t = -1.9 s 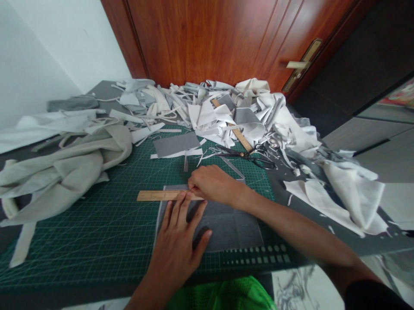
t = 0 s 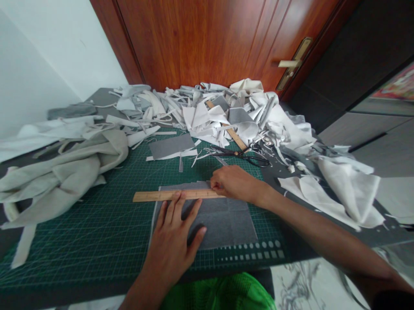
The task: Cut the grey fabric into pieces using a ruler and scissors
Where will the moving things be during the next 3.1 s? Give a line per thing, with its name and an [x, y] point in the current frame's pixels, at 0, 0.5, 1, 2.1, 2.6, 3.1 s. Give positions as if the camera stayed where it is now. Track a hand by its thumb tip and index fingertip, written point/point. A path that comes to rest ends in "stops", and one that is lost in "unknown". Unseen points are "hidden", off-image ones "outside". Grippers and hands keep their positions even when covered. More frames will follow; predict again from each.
small pink chalk: hidden [228, 186] [244, 186] [212, 165] stops
left hand: [202, 227]/[201, 201] [200, 226]/[201, 201] [201, 226]/[201, 200] [200, 227]/[200, 202] [213, 220]/[216, 198] [228, 227]/[228, 200]
right hand: [216, 187]/[217, 191] [226, 187]/[227, 191] [242, 187]/[239, 190] [240, 154]/[237, 150] [254, 158]/[253, 147] [252, 158]/[251, 148]

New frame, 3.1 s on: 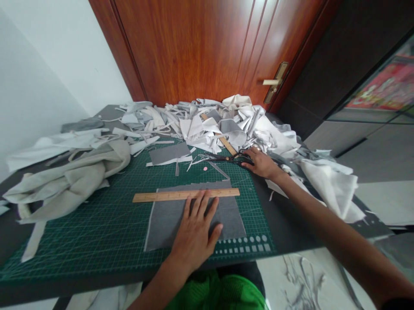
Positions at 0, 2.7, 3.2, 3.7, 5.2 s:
wooden ruler: [186, 195] [170, 204] [169, 203] [171, 206] [171, 206]
grey fabric sheet: [195, 216] [173, 229] stops
black tailor's scissors: [230, 159] hidden [244, 204] [243, 204] [238, 203]
left hand: [219, 224]/[219, 199] [201, 223]/[211, 210] [198, 204]/[209, 200] [222, 196]/[217, 197] [222, 196]/[218, 198]

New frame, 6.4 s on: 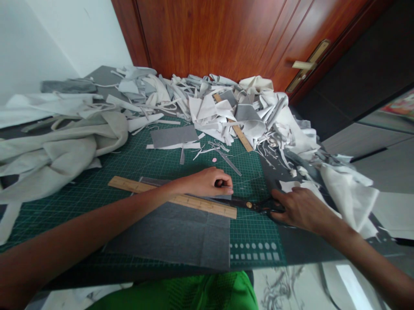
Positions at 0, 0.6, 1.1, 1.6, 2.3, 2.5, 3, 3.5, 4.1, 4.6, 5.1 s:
black tailor's scissors: [250, 205] [250, 207] [242, 205] [240, 203] [241, 203] [241, 203] [241, 203] [241, 203] [235, 203] [228, 202] [228, 201]
right hand: [270, 208]/[277, 203] [270, 210]/[277, 207] [263, 211]/[266, 205] [259, 208]/[263, 202] [260, 207]/[265, 201] [259, 206]/[265, 201] [260, 205]/[267, 201] [260, 205]/[267, 201] [256, 210]/[262, 207] [246, 208]/[253, 202] [246, 207]/[252, 199]

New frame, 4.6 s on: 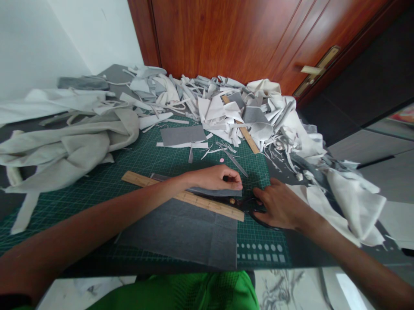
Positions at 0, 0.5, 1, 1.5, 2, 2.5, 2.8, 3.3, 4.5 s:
black tailor's scissors: [234, 201] [234, 201] [234, 201] [234, 200] [235, 201] [231, 203] [226, 200] stops
narrow grey fabric strip: [216, 192] [216, 191] [215, 191] [215, 189] [215, 187] [215, 187] [215, 188] [215, 188] [213, 184]
left hand: [243, 189]/[235, 192] [243, 188]/[235, 191] [243, 186]/[235, 190] [241, 184]/[235, 187] [241, 179]/[235, 184] [242, 181]/[236, 186] [243, 183]/[237, 188] [245, 182]/[238, 187] [242, 176]/[240, 182]
right hand: [252, 209]/[259, 203] [252, 208]/[258, 200] [252, 206]/[260, 200] [253, 205]/[262, 200] [253, 205]/[263, 202] [250, 210]/[259, 206] [245, 208]/[254, 205] [241, 207]/[249, 202] [242, 205]/[253, 201]

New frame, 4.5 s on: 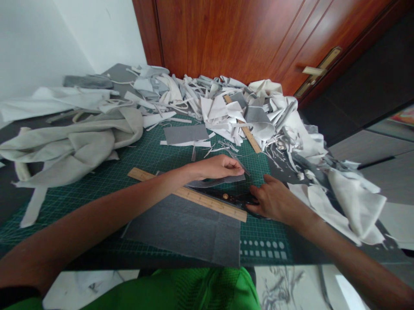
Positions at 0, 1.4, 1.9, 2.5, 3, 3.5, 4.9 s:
black tailor's scissors: [226, 196] [216, 193] [217, 192] [217, 193] [216, 192] [207, 189] [203, 189]
narrow grey fabric strip: [216, 182] [215, 176] [214, 174] [214, 171] [213, 170] [213, 169] [208, 164]
left hand: [245, 174]/[242, 180] [244, 167]/[243, 173] [244, 164]/[243, 171] [243, 160]/[243, 167] [244, 159]/[243, 165] [245, 158]/[245, 165] [243, 145]/[243, 153]
right hand: [244, 203]/[255, 199] [233, 199]/[243, 194] [234, 199]/[245, 195] [235, 198]/[246, 194] [235, 200]/[248, 196] [224, 199]/[237, 194] [221, 197]/[232, 190]

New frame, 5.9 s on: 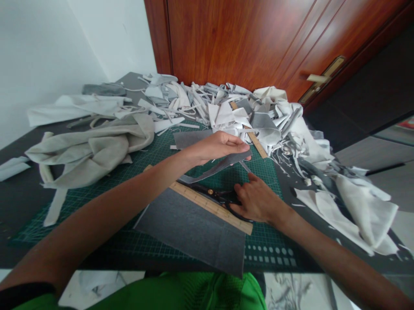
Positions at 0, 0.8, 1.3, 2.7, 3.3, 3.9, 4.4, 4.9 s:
black tailor's scissors: [212, 192] [211, 192] [210, 192] [195, 186] [192, 184] [192, 183] [198, 185] [227, 175]
narrow grey fabric strip: [217, 168] [217, 164] [217, 164] [215, 158] [211, 153] [207, 146] [224, 146] [210, 134]
left hand: [251, 150]/[251, 158] [251, 147]/[250, 154] [252, 147]/[251, 153] [255, 138]/[255, 146] [250, 129]/[250, 136] [245, 116]/[243, 126] [244, 114]/[241, 124] [220, 104]/[217, 111]
right hand: [228, 202]/[240, 199] [227, 201]/[239, 199] [227, 202]/[239, 202] [207, 198]/[223, 193] [206, 196]/[220, 192] [205, 195]/[219, 191] [215, 192]/[228, 189] [243, 177]/[249, 171]

